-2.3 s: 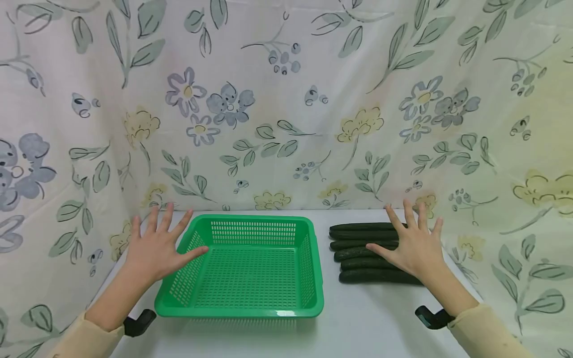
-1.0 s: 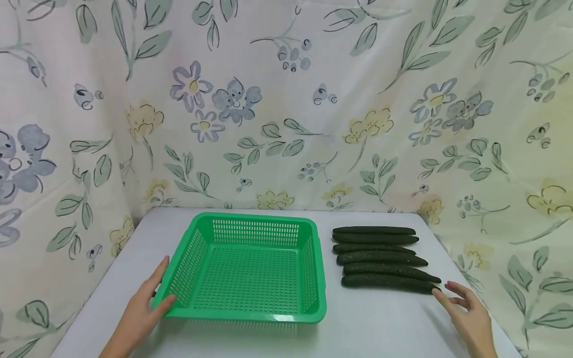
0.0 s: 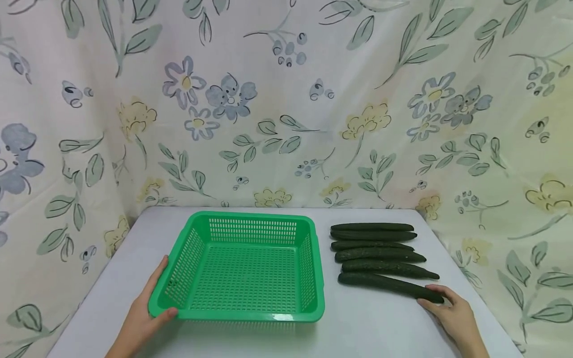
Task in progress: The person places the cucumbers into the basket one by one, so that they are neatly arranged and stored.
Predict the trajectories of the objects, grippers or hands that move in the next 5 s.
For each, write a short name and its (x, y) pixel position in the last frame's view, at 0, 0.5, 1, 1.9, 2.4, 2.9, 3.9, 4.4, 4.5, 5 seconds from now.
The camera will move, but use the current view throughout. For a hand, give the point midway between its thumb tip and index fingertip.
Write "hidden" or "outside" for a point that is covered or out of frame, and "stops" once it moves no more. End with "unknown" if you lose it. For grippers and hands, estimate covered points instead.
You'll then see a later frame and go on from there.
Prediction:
dark green cucumber: (391, 284) (393, 284) (396, 281) (407, 262) (379, 231) (342, 213) (278, 184) (259, 194) (256, 200) (242, 218)
right hand: (423, 295) (421, 295) (427, 288) (440, 270) (417, 244) (378, 220) (312, 185) (290, 194) (284, 198) (265, 210)

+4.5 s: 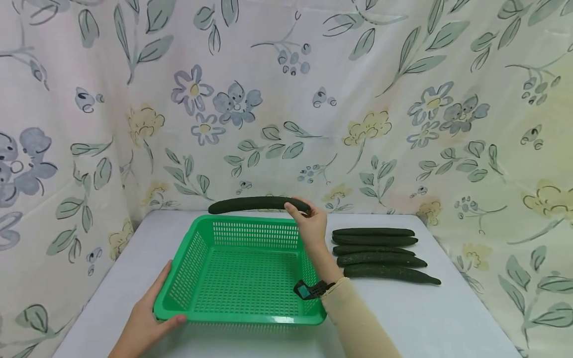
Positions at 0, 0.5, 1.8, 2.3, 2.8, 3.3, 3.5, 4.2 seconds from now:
dark green cucumber: (260, 203) (246, 220) (253, 250) stops
right hand: (287, 202) (269, 213) (279, 247) (307, 225) (391, 251) (441, 271) (431, 273) (423, 283)

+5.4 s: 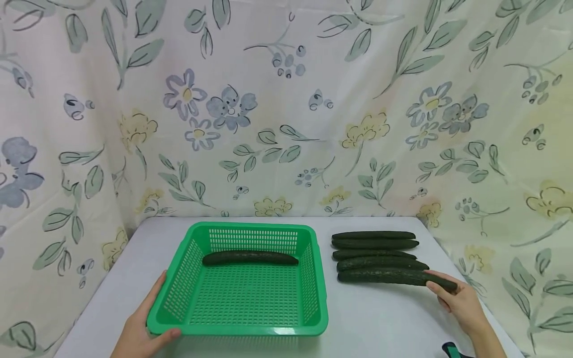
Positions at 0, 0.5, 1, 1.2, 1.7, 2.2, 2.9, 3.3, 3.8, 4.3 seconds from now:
dark green cucumber: (397, 275) (403, 254) (379, 221) (356, 213) (299, 200) (255, 187) (246, 218) (238, 241) (246, 258) (249, 271)
right hand: (425, 278) (437, 261) (414, 231) (392, 221) (337, 203) (296, 188) (272, 212) (256, 228) (270, 257) (278, 265)

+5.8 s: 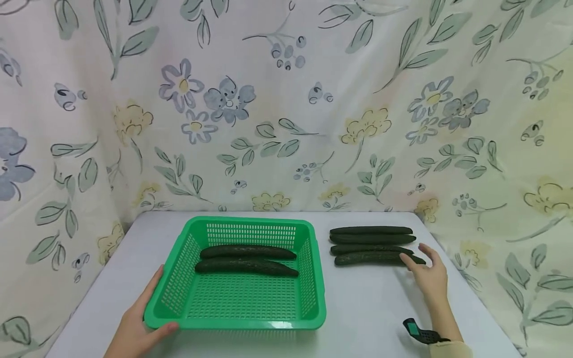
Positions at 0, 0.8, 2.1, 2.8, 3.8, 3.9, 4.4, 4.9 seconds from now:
dark green cucumber: (380, 258) (380, 258) (379, 260) (391, 250) (342, 210) (334, 207) (295, 184) (261, 196)
right hand: (412, 250) (407, 263) (406, 267) (421, 258) (373, 218) (365, 214) (331, 188) (296, 200)

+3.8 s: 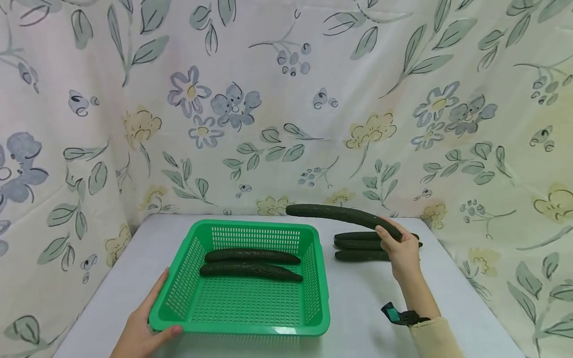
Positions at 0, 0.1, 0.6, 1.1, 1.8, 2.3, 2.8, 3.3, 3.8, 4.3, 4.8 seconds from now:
dark green cucumber: (346, 214) (338, 211) (299, 188) (265, 199) (249, 231) (244, 257) (247, 270) (250, 284) stops
right hand: (378, 223) (370, 219) (336, 192) (301, 204) (279, 229) (263, 246) (272, 267) (281, 288) (278, 270) (325, 235) (392, 249)

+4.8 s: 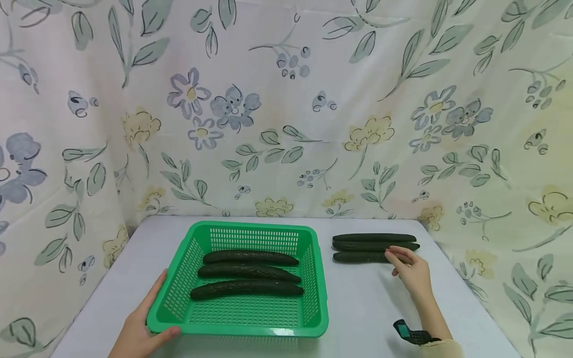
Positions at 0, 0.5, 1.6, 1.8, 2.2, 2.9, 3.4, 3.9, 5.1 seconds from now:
dark green cucumber: (373, 258) (373, 258) (378, 261) (377, 259) (376, 255) (371, 227) (353, 220) (319, 211) (243, 216)
right hand: (390, 251) (428, 254) (402, 268) (403, 265) (401, 260) (399, 237) (381, 229) (350, 217) (276, 218)

